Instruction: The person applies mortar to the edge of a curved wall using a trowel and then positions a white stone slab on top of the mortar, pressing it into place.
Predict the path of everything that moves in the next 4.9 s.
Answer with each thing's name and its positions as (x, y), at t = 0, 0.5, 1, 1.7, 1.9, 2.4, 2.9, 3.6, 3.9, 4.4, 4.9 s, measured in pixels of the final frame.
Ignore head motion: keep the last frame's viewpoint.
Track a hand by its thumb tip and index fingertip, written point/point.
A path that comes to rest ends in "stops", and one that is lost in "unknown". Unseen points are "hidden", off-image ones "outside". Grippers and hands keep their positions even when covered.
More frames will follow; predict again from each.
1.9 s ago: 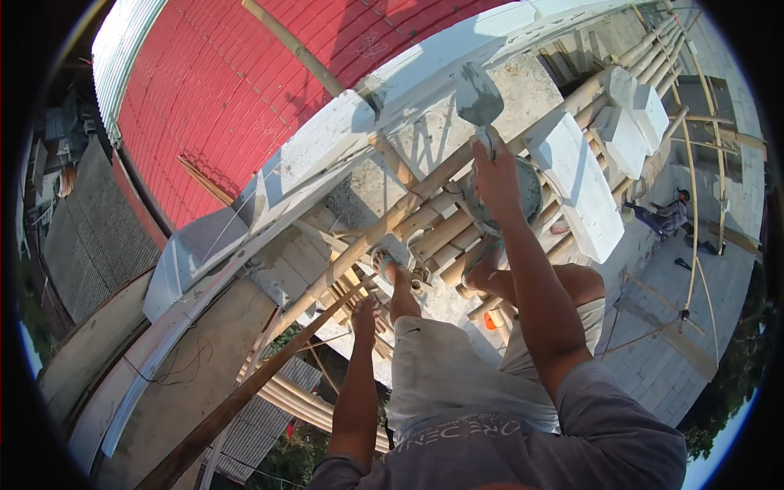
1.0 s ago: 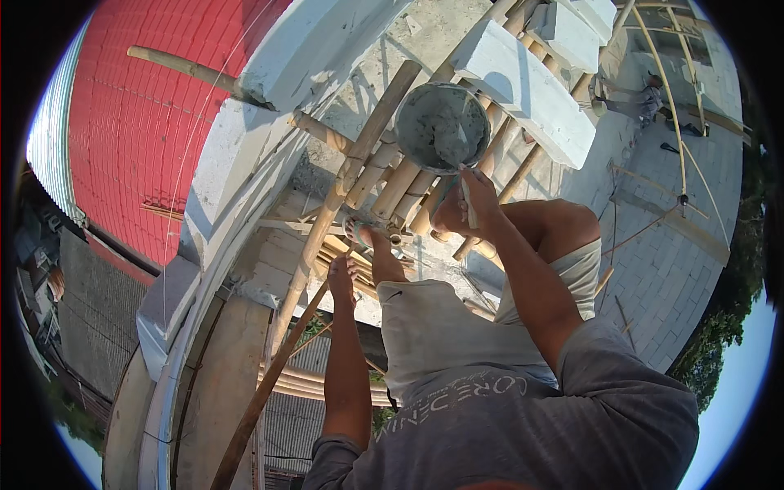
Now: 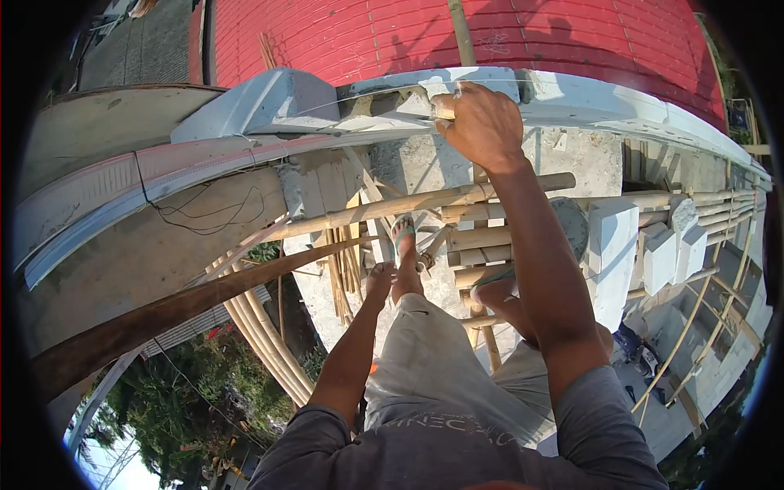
metal trowel with wooden handle: (416, 108) (453, 105) (443, 120) (544, 154) (553, 113) (528, 178) (560, 252) (553, 261) (578, 179) (586, 117) (577, 172)
left hand: (390, 260)/(394, 261) (384, 258)/(388, 258) (391, 256)/(395, 257) (390, 250)/(391, 252) (396, 247)/(397, 252) (394, 245)/(396, 247) (402, 245)/(404, 248) (398, 237)/(400, 240) (403, 238)/(403, 240) (392, 244)/(397, 245) (392, 240)/(394, 240)
right hand: (446, 118)/(441, 98) (471, 152)/(482, 132) (460, 150)/(474, 142) (551, 186)/(546, 192) (544, 167)/(557, 149) (523, 225)/(540, 206) (561, 269)/(553, 274) (537, 277)/(531, 282) (570, 220)/(577, 214) (597, 147)/(606, 133) (563, 205)/(577, 198)

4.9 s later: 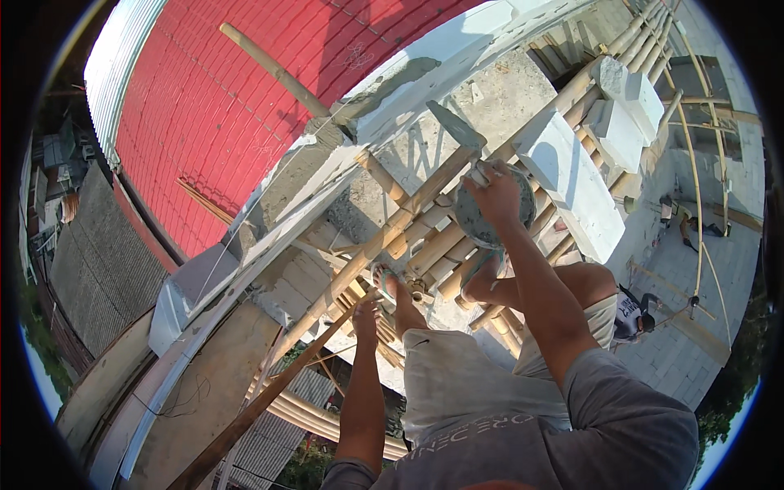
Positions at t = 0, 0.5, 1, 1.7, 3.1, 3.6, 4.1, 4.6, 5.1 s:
metal trowel with wooden handle: (466, 137) (428, 96) (473, 81) (508, 218) (519, 177) (496, 214) (464, 201) (303, 244) (224, 232)
left hand: (367, 298)/(370, 296) (376, 298)/(379, 296) (370, 294)/(373, 294) (371, 296)/(376, 298) (368, 291)/(373, 291) (364, 296)/(371, 296) (376, 289)/(381, 289) (355, 302)/(362, 302) (351, 299)/(359, 293)
right hand: (474, 178)/(484, 160) (442, 116)/(454, 107) (484, 95)/(486, 105) (511, 230)/(516, 237) (509, 206)/(520, 203) (499, 223)/(499, 239) (468, 237)/(469, 238) (341, 280)/(342, 278) (264, 197)/(224, 172)

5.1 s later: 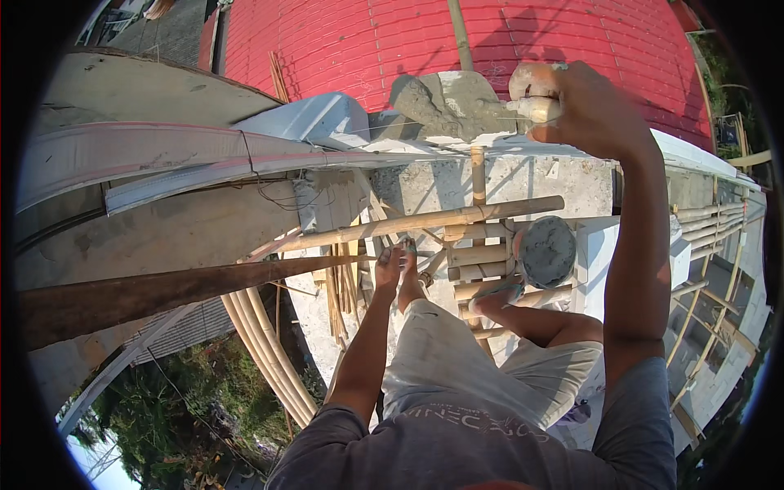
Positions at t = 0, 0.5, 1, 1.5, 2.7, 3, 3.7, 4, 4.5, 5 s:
metal trowel with wooden handle: (478, 110) (381, 87) (316, 44) (609, 262) (570, 282) stops
long white stone slab: (593, 263) (593, 263) (593, 263) (593, 263) (593, 263) (593, 263) (593, 263) (593, 263) (583, 285) (592, 292)
left hand: (396, 243)/(403, 245) (376, 277)/(384, 274) (383, 275)/(391, 273) (369, 241)/(370, 242) (539, 210)/(524, 189) (531, 209)/(518, 204) (528, 240)/(519, 241) (562, 208)/(551, 208) (580, 234)/(566, 221) (582, 232)/(554, 226)
right hand: (541, 124)/(536, 90) (408, 55)/(384, 37) (340, 20)/outside (615, 292)/(622, 274) (569, 324)/(563, 323) (586, 327)/(579, 324) (566, 344)/(560, 342) (581, 327)/(565, 322) (569, 320)/(549, 310) (587, 319)/(571, 317)

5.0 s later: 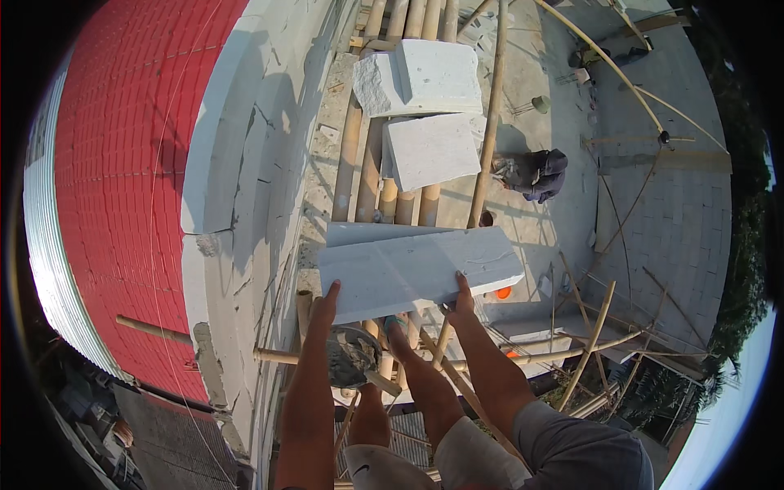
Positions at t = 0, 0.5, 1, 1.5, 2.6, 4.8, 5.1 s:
long white stone slab: (419, 271) (419, 260) (407, 265) (372, 293) (182, 483) (224, 464) (224, 467)
left hand: (335, 279)/(329, 296) (366, 299)/(352, 259) (372, 281)/(374, 248) (349, 303)/(347, 286) (213, 475)/(186, 475) (243, 470)/(226, 471) (246, 473)/(217, 471)
right hand: (458, 271)/(451, 278) (435, 239)/(453, 264) (466, 284)/(464, 238) (472, 273)/(466, 242) (154, 406)/(128, 421) (205, 388)/(189, 373) (205, 400)/(176, 395)

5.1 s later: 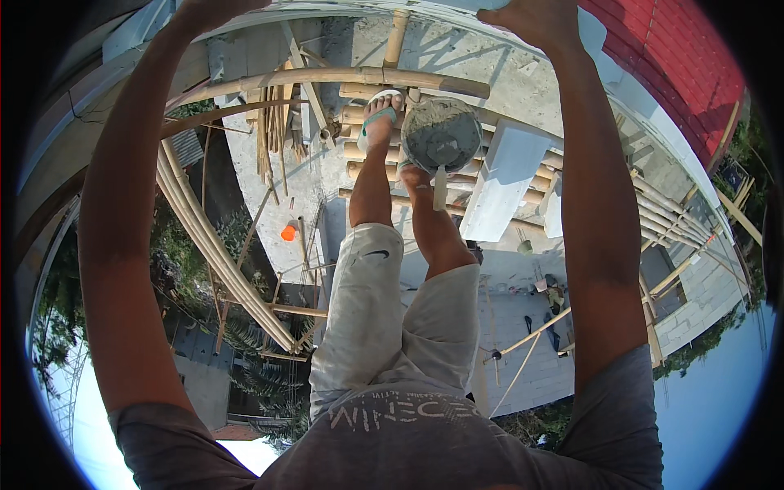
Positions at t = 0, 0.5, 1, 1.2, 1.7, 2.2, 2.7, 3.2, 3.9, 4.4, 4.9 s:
long white stone slab: (404, 2) outside outside outside outside outside (532, 12) outside outside outside (510, 26)
left hand: (263, 5)/outside (261, 7)/outside (266, 4)/outside outside outside outside (486, 24)/outside (448, 0)/outside outside (457, 3)/outside (489, 115)/(488, 82)
right hand: (494, 8)/outside (503, 22)/outside outside (526, 12)/outside (555, 21)/(579, 3) (553, 22)/(578, 10) (560, 167)/(566, 165) (448, 218)/(447, 217) (480, 219)/(478, 215) (474, 216)/(471, 210) (486, 244)/(479, 239)

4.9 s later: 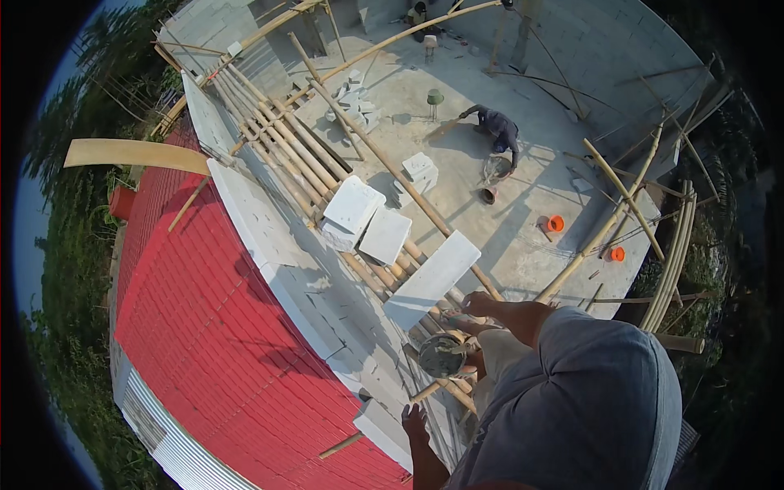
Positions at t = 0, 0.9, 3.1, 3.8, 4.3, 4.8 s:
long white stone slab: (388, 432) (386, 436) (398, 446) stops
left hand: (415, 403)/(406, 402) (404, 418)/(398, 415) unknown
right hand: (460, 307)/(464, 302) (477, 301)/(480, 296) unknown

